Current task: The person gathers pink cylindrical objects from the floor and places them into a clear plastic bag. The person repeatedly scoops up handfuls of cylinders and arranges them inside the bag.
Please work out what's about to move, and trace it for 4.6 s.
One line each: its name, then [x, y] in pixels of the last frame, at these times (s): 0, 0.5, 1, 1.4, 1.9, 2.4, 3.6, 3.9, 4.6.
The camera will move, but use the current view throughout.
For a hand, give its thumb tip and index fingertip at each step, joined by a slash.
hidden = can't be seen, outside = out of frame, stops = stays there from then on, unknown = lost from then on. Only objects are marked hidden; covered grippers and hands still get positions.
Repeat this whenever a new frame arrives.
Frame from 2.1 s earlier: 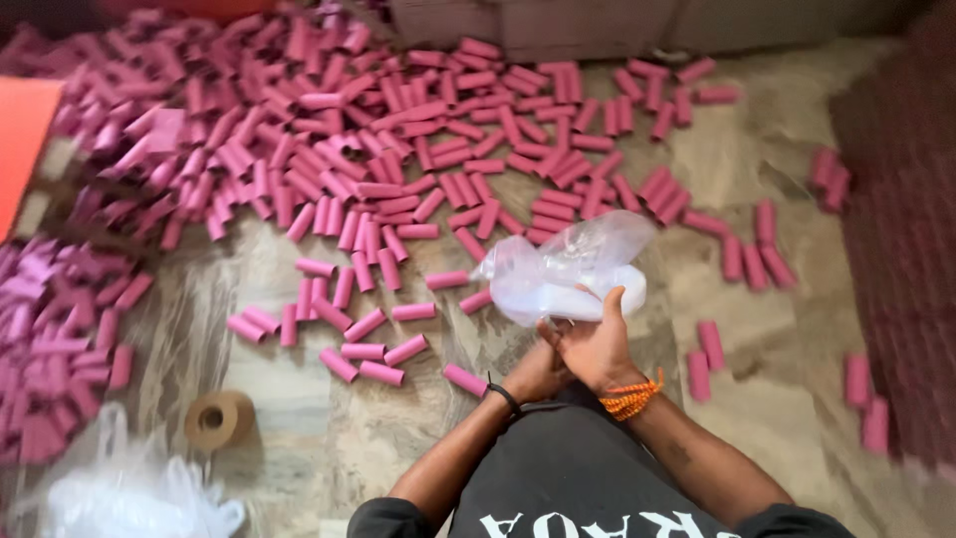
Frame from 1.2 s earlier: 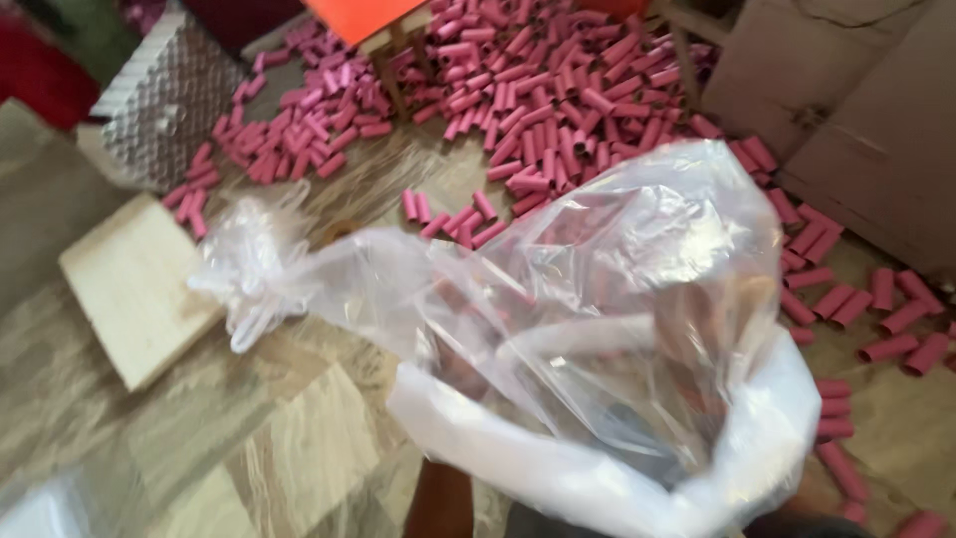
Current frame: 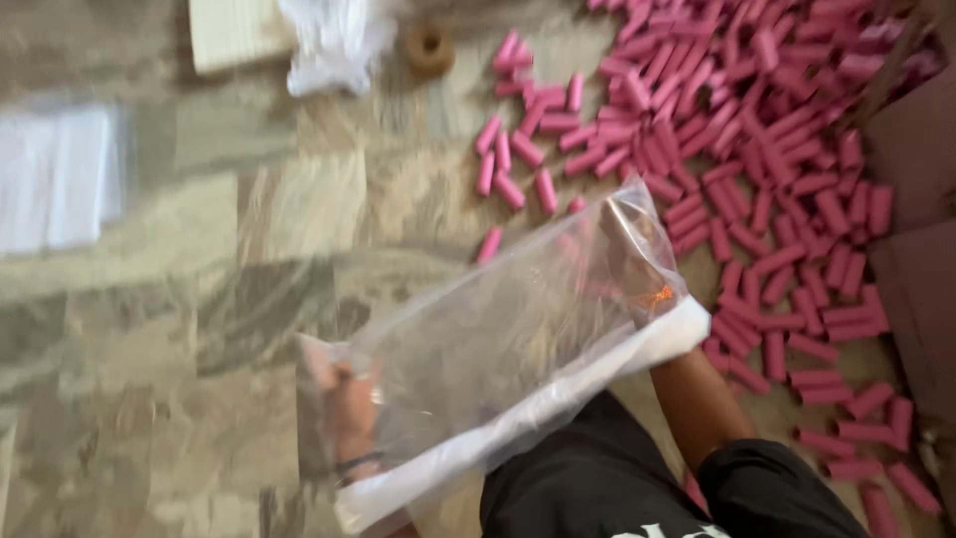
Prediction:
clear plastic bag: [500, 351] [518, 400] [500, 357] [490, 348] [472, 330] [446, 314] [408, 309] stops
bunch of pink tubes: hidden hidden hidden hidden hidden hidden [635, 307] [592, 266] [636, 294]
bunch of pink tubes: hidden hidden hidden hidden hidden [667, 326] [706, 318] [704, 326] [704, 310]
left hand: [353, 353]/[313, 343] [400, 394]/[403, 404] [437, 356]/[434, 364] [499, 362]/[492, 352] [480, 336]/[467, 307] [467, 316]/[457, 287] [619, 297]/[623, 292] [584, 265]/[585, 262] [624, 287]/[625, 283]
right hand: [620, 222]/[612, 210] [534, 291]/[535, 289] [513, 310]/[516, 306] [476, 319]/[478, 319] [510, 299]/[507, 293] [671, 435]/[673, 438] [710, 339]/[718, 330] [708, 340]/[710, 335] [708, 326]/[699, 323]

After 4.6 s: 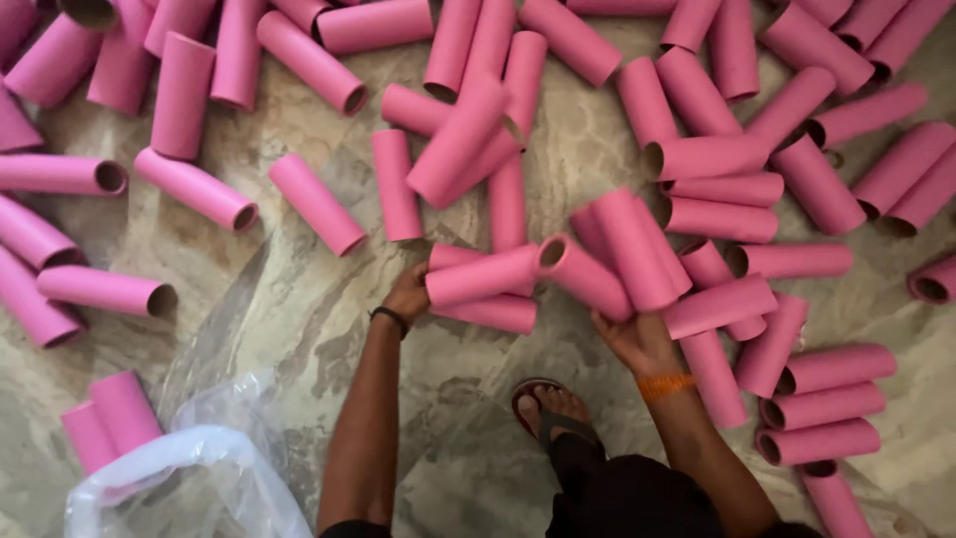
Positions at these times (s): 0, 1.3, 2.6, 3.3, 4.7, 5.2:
bunch of pink tubes: [481, 276] [382, 177] [247, 182] [263, 396] outside outside
bunch of pink tubes: [615, 257] [598, 246] [450, 244] [430, 308] outside outside
left hand: [450, 284]/[452, 262] [371, 218]/[360, 202] [256, 227]/[243, 224] [338, 330]/[346, 314] outside [272, 517]/[244, 522]
right hand: [638, 283]/[621, 274] [633, 265]/[603, 249] [518, 274]/[506, 259] [467, 313]/[433, 314] [212, 521]/[179, 525] [258, 526]/[242, 528]

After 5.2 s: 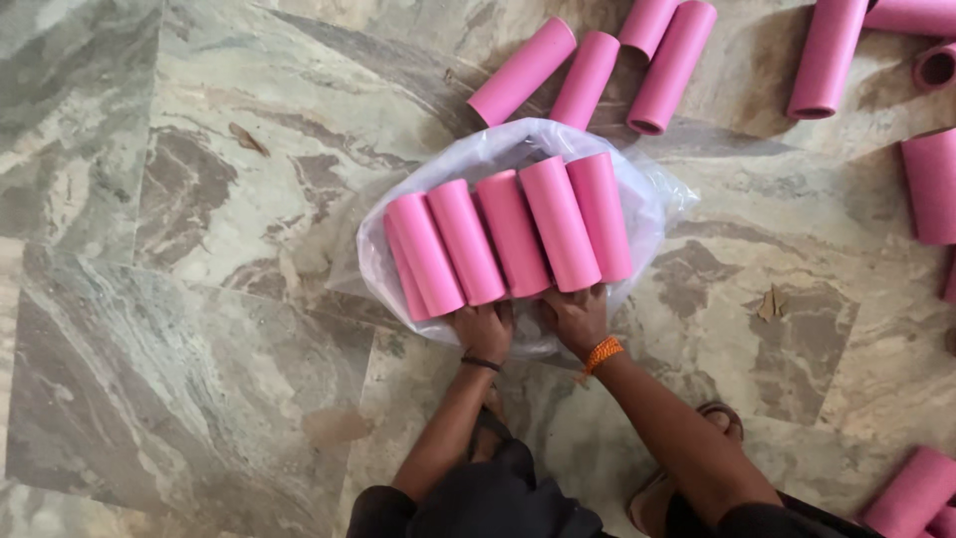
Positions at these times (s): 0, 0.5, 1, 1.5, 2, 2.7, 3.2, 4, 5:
clear plastic bag: [511, 239] [520, 282] [532, 295] [542, 289] [543, 308] [539, 325] [515, 320] [533, 336] [665, 352]
bunch of pink tubes: [444, 250] [489, 342] stops
bunch of pink tubes: [556, 224] [582, 280] [582, 280] [582, 280] [582, 280] [575, 291] [578, 306] [579, 319] [677, 373]
left hand: [510, 290]/[488, 266] [405, 294]/[373, 272] [408, 270]/[398, 255] [428, 353]/[414, 344] [357, 359]/[358, 332] [374, 365]/[366, 332] [339, 367]/[332, 335] [366, 354]/[358, 329] [725, 375]/[709, 354]
right hand: [535, 292]/[533, 280] [636, 283]/[644, 264] [613, 243]/[650, 201] [673, 301]/[695, 248] [725, 245]/[744, 191] [591, 297]/[594, 239] [531, 345]/[541, 274] [520, 344]/[517, 305] unknown

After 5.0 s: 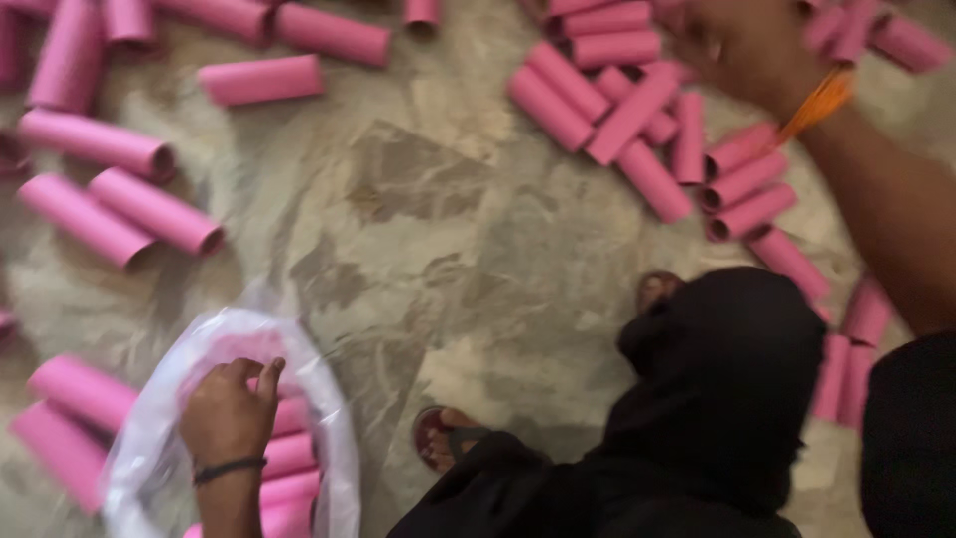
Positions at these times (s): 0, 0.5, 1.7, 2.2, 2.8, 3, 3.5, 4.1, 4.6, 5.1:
bunch of pink tubes: hidden hidden [777, 164] [777, 309] [639, 70] [632, 75] [562, 176] [591, 144] [669, 210] outside
bunch of pink tubes: hidden [811, 221] [894, 379] [943, 340] [800, 119] [765, 114] [741, 99] [718, 102] [784, 204] [482, 253]
left hand: [283, 368]/[265, 376] [620, 211]/[606, 180] [764, 160]/[758, 157] [768, 267]/[786, 273] [637, 98]/[638, 92] [629, 103]/[631, 97] [553, 174]/[543, 161] [560, 167]/[557, 151] [679, 235]/[685, 224] outside

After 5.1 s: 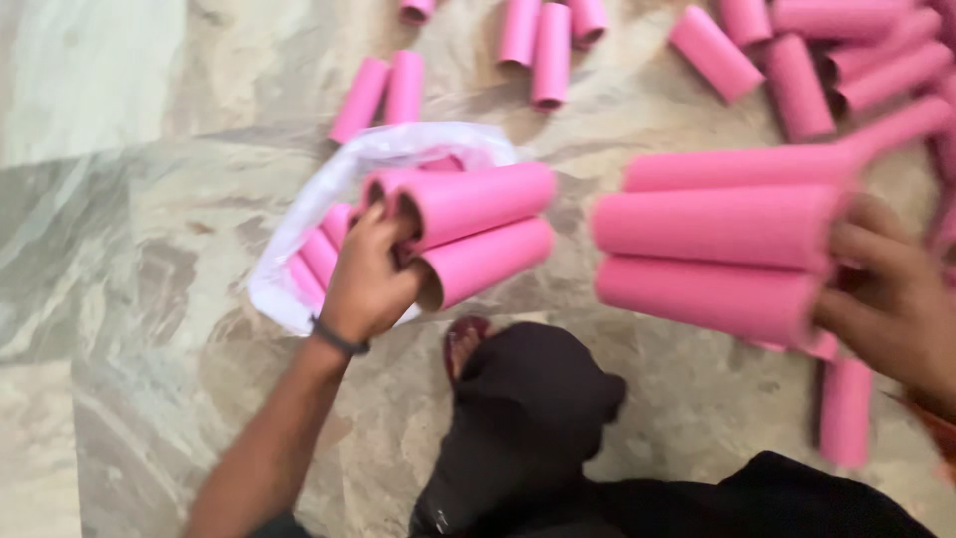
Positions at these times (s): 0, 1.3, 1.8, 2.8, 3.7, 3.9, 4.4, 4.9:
clear plastic bag: [366, 217] [415, 251] [427, 274] [435, 233] [430, 249] [411, 239] [368, 241] [374, 251]
bunch of pink tubes: [463, 227] [316, 272] stops
bunch of pink tubes: [720, 242] [408, 213] [408, 213] [436, 181] [416, 208] stops
bunch of pink tubes: hidden hidden hidden hidden hidden hidden [453, 445] [513, 442]
left hand: [422, 263]/[426, 233] [287, 294]/[285, 300] [318, 366]/[314, 354] [507, 205]/[503, 183] [293, 323]/[296, 317] [202, 328]/[214, 316] [205, 295]/[174, 271] [601, 369]/[616, 347]
right hand: [790, 301]/[788, 261] [454, 152]/[472, 135] [500, 172]/[499, 146] [513, 130]/[515, 114] [493, 131]/[497, 108] [541, 101]/[539, 91] [520, 358]/[499, 328] [532, 489]/[537, 471]

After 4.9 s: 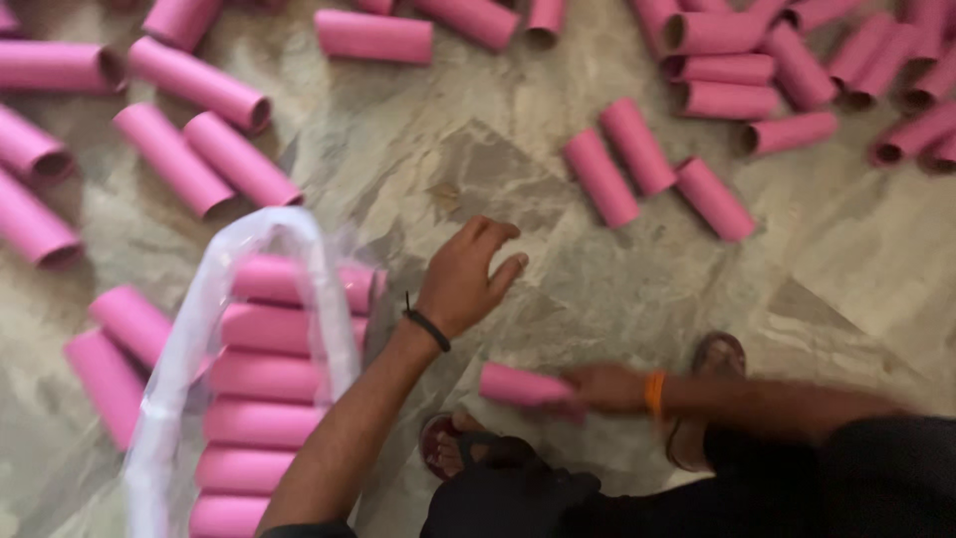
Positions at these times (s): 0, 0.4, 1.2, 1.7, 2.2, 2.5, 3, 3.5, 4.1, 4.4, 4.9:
bunch of pink tubes: [600, 178] [641, 159] [584, 149] [561, 11] [596, 13] [639, 24] [598, 9] [660, 26] [681, 127] [403, 450] [311, 428]
bunch of pink tubes: [527, 389] [775, 161] [710, 96] outside [676, 58] [776, 50] outside outside [721, 59] [505, 91] [345, 263]
left hand: [521, 258]/[513, 234] [622, 205]/[598, 169] [527, 158]/[537, 145] [517, 42]/[498, 39] [547, 50]/[546, 51] [593, 51]/[587, 47] [581, 64]/[575, 61] [632, 84]/[627, 64] [623, 159]/[612, 141] [396, 495]/[359, 478] [439, 364]/[410, 361]
right hand: [573, 404]/[563, 390] [768, 196]/[753, 196] [730, 90]/[706, 89] outside [691, 68]/[657, 72] [763, 70]/[740, 57] [671, 53]/[679, 31] [751, 46]/[740, 19] [712, 76]/[682, 46] [572, 66]/[520, 22] [461, 300]/[437, 310]

